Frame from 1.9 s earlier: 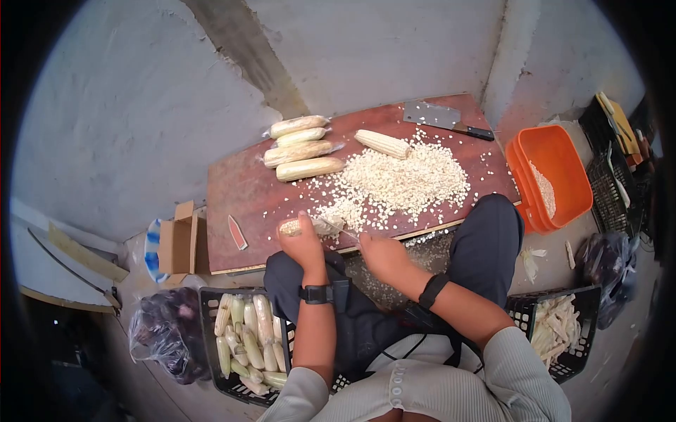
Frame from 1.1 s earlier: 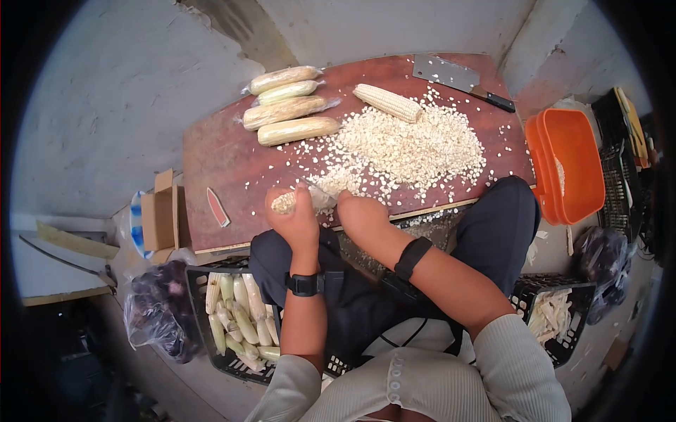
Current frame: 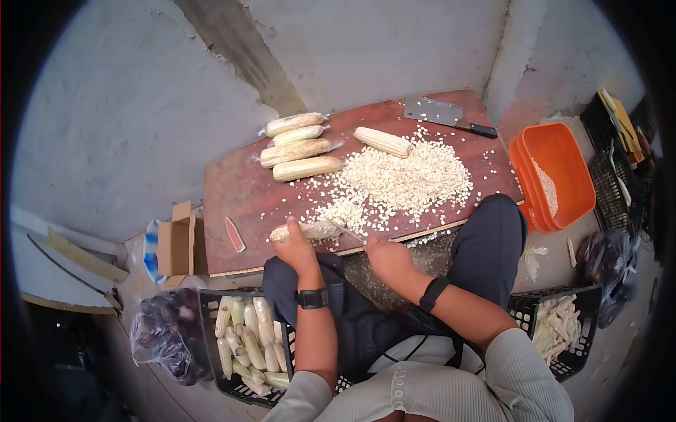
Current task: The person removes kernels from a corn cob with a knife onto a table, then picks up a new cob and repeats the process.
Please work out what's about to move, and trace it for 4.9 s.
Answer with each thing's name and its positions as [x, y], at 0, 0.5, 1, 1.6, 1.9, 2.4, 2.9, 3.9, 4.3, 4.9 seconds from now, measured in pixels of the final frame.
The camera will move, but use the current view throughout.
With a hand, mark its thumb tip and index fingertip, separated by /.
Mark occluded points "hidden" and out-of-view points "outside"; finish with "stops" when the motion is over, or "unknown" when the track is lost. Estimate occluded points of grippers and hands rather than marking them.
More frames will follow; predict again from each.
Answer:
partly stripped corn cob: [306, 231] [312, 226] [308, 231] [310, 234] [314, 233] [315, 226] [343, 214] [317, 229] [323, 233] [354, 228]
small pointed knife: [353, 234] [347, 226] [334, 213] [354, 236] [350, 231] [356, 200] [353, 171] [340, 241] stops
left hand: [290, 218]/[292, 223] [300, 213]/[299, 225] [291, 219]/[294, 227] [291, 224]/[293, 229] [300, 220]/[302, 230] [284, 225]/[296, 227] [327, 223]/[321, 212] [310, 224]/[291, 218] [309, 228]/[297, 228] [360, 224]/[351, 221]
right hand: [374, 251]/[377, 250] [362, 238]/[363, 236] [346, 225]/[355, 228] [364, 251]/[374, 250] [367, 244]/[367, 242] [356, 221]/[361, 234] [344, 208]/[350, 199] [350, 257]/[361, 255] [358, 265]/[371, 264] [362, 238]/[368, 237]

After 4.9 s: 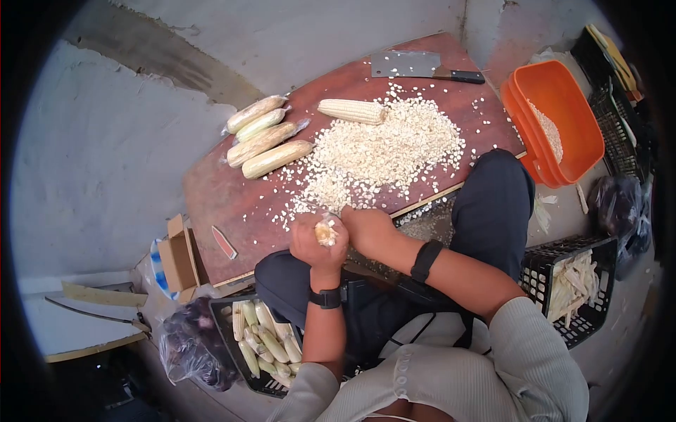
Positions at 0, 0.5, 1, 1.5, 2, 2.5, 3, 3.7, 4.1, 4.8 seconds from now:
partly stripped corn cob: [327, 226] [291, 231] [290, 232] [295, 228] [290, 234] [290, 235] [287, 231] [294, 237] [294, 235] [292, 231]
small pointed knife: [319, 238] [322, 233] [332, 241] [317, 219] [323, 199] [332, 229] [311, 220] [332, 197] [332, 224] [324, 208]
left hand: [333, 219]/[321, 219] [265, 225]/[258, 230] [267, 228]/[262, 233] [280, 222]/[272, 228] [259, 232]/[254, 237] [267, 228]/[261, 236] [264, 228]/[261, 237] [272, 235]/[264, 240] [277, 228]/[267, 235] [276, 230]/[272, 236]
right hand: [345, 227]/[352, 224] [339, 251]/[349, 243] [352, 256]/[360, 255] [333, 231]/[337, 227] [339, 218]/[348, 218] [359, 244]/[362, 240] [336, 231]/[340, 228] [347, 213]/[355, 211] [358, 237]/[361, 235] [344, 216]/[346, 213]

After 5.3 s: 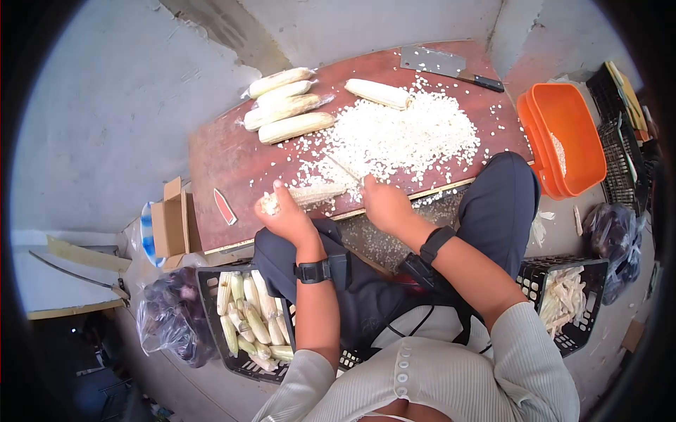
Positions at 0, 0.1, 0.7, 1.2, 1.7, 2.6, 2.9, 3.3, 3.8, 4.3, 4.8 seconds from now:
partly stripped corn cob: [304, 195] [305, 198] [306, 197] [308, 200] [304, 202] [316, 193] [292, 196] [303, 200] [308, 197] [257, 220] [260, 223]
small pointed knife: [349, 173] [346, 188] [346, 194] [338, 175] [347, 189] [351, 186] [354, 174] [356, 196] [355, 183] [314, 207] [344, 170]
left hand: [277, 184]/[270, 194] [279, 184]/[271, 195] [289, 189]/[284, 197] [284, 189]/[284, 201] [283, 196]/[272, 201] [306, 183]/[296, 190] [254, 197]/[260, 197] [276, 187]/[280, 193] [281, 183]/[282, 191] [232, 233]/[237, 231] [234, 233]/[238, 232]
right hand: [365, 194]/[371, 191] [370, 209]/[374, 203] [365, 214]/[368, 212] [354, 195]/[360, 192] [366, 212]/[375, 207] [366, 205]/[376, 204] [370, 194]/[377, 195] [368, 214]/[376, 208] [369, 199]/[378, 197] [335, 221]/[344, 216] [361, 184]/[374, 183]

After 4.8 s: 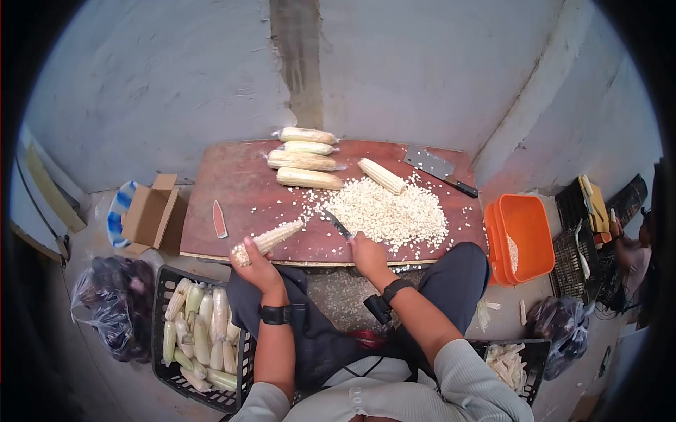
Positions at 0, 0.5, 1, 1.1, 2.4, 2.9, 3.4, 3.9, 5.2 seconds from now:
partly stripped corn cob: [268, 241] [281, 239] [307, 240] [310, 243] hidden hidden hidden hidden hidden
small pointed knife: [340, 227] [348, 244] [368, 241] [370, 234] [393, 244] [362, 242] [365, 221] [348, 219] [373, 197]
husked white corn cob: [381, 176] [381, 176] [381, 176] [381, 176] [381, 176] [381, 176] [381, 176] [365, 163] [350, 208]
left hand: [244, 240]/[244, 242] [259, 232]/[259, 234] [283, 231]/[279, 232] [288, 233]/[282, 234] [466, 323]/[461, 301] [320, 172]/[323, 174] [313, 179]/[312, 183] [328, 170]/[329, 172] [336, 177]/[332, 173]
right hand: [351, 241]/[360, 244] [366, 252]/[374, 254] [383, 256]/[390, 257] [387, 253]/[392, 253] [403, 264]/[405, 264] [379, 253]/[385, 254] [373, 231]/[377, 230] [376, 244]/[380, 240] [371, 218]/[365, 218]

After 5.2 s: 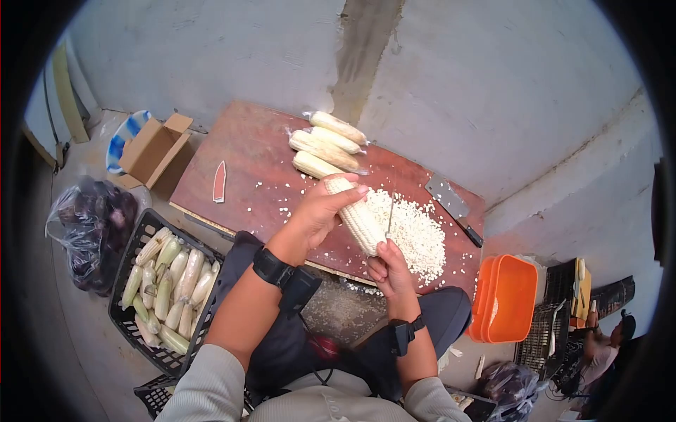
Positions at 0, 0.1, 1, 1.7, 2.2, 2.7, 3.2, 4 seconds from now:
small pointed knife: [390, 219] [383, 223] [371, 230] [355, 245] [367, 239] [353, 247] [343, 241] [343, 231]
husked white corn cob: [356, 215] [352, 218] [331, 222] [309, 219] [298, 228] [295, 241] [293, 257] [295, 238]
left hand: [364, 190]/[359, 182] [363, 199]/[359, 185] [360, 203]/[350, 210] [359, 219]/[334, 214] [349, 229]/[330, 220] [347, 238]/[332, 223] [343, 239]/[332, 225] [352, 234]/[337, 224]
right hand: [381, 242]/[374, 238] [370, 248]/[367, 246] [370, 264]/[377, 251] [352, 265]/[356, 268] [369, 256]/[372, 257] [358, 274]/[366, 272] [353, 270]/[366, 271] [347, 249]/[351, 254]

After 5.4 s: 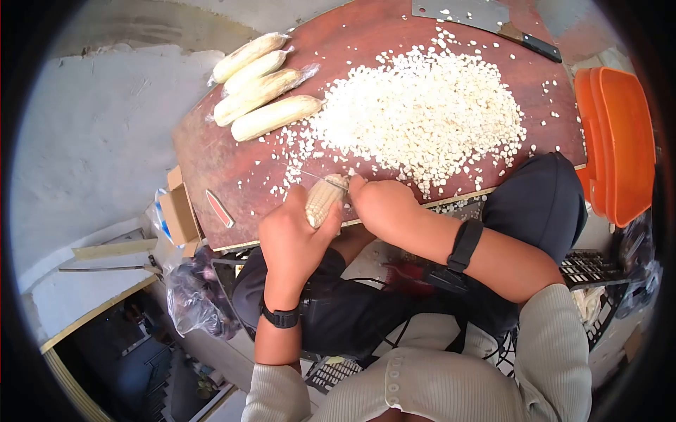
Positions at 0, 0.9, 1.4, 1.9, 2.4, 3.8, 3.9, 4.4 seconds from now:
small pointed knife: [331, 181] [333, 198] [334, 183] [331, 175] [328, 222] [340, 188] [337, 205] [330, 217]
husked white corn cob: [325, 199] [296, 203] [296, 196] [306, 208] [300, 226] [295, 224] stops
left hand: [337, 204]/[310, 208] [285, 205]/[279, 204] [293, 201]/[282, 197] [307, 216]/[290, 203] [297, 237]/[281, 224] stops
right hand: [363, 201]/[365, 194] [380, 222]/[383, 217] [372, 203]/[375, 198] [352, 196]/[363, 193] [374, 242]/[375, 233] [363, 211]/[374, 205] [368, 224]/[375, 215] [367, 241]/[370, 233]

